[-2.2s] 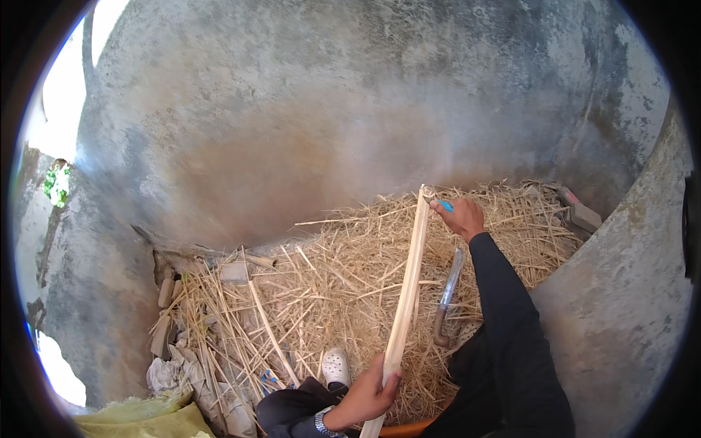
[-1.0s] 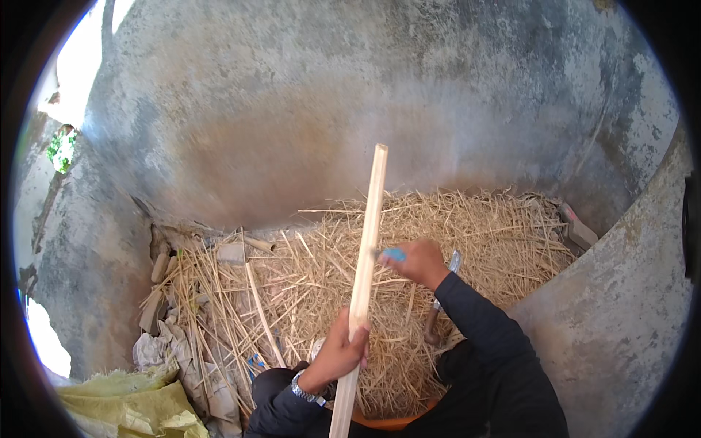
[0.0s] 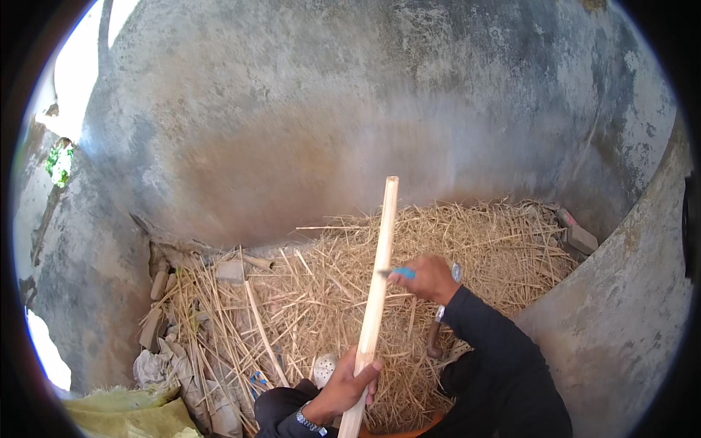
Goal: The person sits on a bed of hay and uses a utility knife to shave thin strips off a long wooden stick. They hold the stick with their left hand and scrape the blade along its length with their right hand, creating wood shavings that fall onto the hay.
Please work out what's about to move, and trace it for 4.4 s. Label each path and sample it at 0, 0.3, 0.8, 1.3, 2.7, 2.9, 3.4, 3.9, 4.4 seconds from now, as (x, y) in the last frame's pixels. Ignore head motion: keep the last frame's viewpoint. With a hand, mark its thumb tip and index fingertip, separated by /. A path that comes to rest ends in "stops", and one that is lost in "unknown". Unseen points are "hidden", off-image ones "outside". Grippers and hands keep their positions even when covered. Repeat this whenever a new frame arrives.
long pale wooden stick: (372, 318) (376, 320) (382, 324) (360, 324) (366, 333) (362, 331) (367, 327) (390, 333) (374, 325)
blue utility knife: (406, 274) (405, 280) (440, 238) (385, 297) (404, 269) (382, 318) (398, 289) (439, 243) (405, 288)
left hand: (383, 362)/(380, 354) (384, 372)/(380, 360) (386, 374)/(383, 361) (367, 369)/(363, 352) (359, 377)/(352, 348) (359, 373)/(351, 346) (359, 379)/(352, 350) (371, 382)/(370, 353) (361, 378)/(356, 351)
right hand: (390, 278)/(416, 282) (391, 282)/(412, 285) (424, 231)/(448, 250) (367, 310)/(398, 306) (385, 279)/(413, 286) (368, 323)/(399, 319) (382, 302)/(410, 295) (420, 242)/(441, 255) (389, 295)/(415, 293)

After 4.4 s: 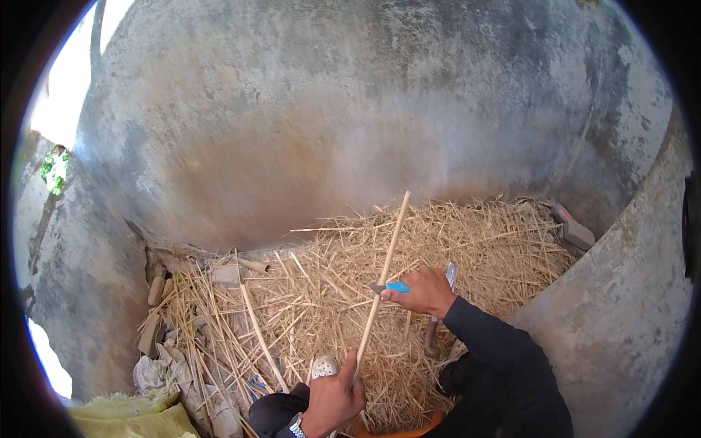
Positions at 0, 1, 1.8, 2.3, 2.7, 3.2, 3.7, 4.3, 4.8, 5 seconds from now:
long pale wooden stick: (368, 326) (371, 333) (379, 339) (368, 339) (367, 338) (378, 339) (374, 345) (396, 364) (364, 292) (366, 287)
blue utility knife: (400, 288) (408, 273) (433, 243) (399, 309) (413, 263) (402, 298) (410, 286) (475, 223) (445, 247) (424, 262)
left hand: (356, 379)/(351, 352) (359, 387)/(356, 360) (355, 401)/(358, 378) (355, 395)/(352, 366) (355, 396)/(353, 367) (357, 402)/(357, 368) (358, 407)/(359, 375) (357, 432)/(360, 399) (375, 342)/(373, 324) (374, 321)/(381, 318)
right hand: (384, 295)/(410, 292) (389, 277)/(417, 286) (413, 253)/(437, 266) (384, 319)/(413, 314) (395, 273)/(422, 275) (392, 296)/(419, 294) (402, 281)/(424, 282) (458, 216)/(473, 240) (421, 243)/(433, 269) (419, 263)/(429, 281)

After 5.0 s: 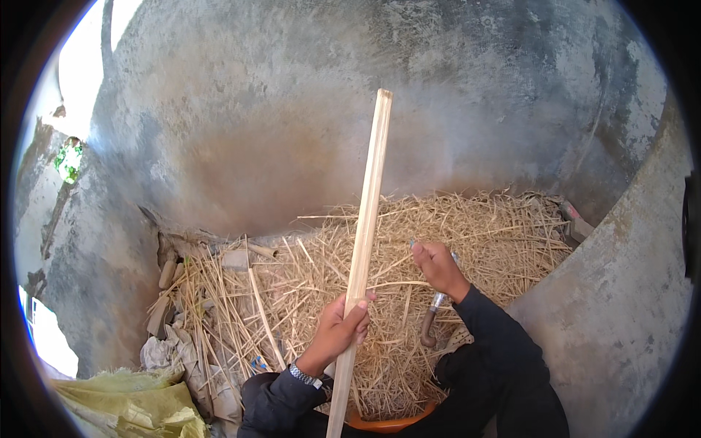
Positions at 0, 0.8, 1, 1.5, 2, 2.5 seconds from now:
long pale wooden stick: (359, 269) (411, 280) (402, 279) (378, 284) (406, 301) (379, 276)
blue utility knife: (418, 249) (454, 234) (441, 236) (410, 267) (483, 212) (419, 256)
left hand: (365, 302)/(373, 300) (404, 313)/(408, 323) (393, 311)/(400, 316) (372, 316)/(375, 296) (382, 336)/(388, 322) (368, 314)/(375, 327)
right hand: (412, 250)/(424, 268) (439, 222)/(443, 234) (425, 231)/(430, 244) (391, 275)/(421, 267) (468, 205)/(480, 226) (401, 258)/(422, 267)

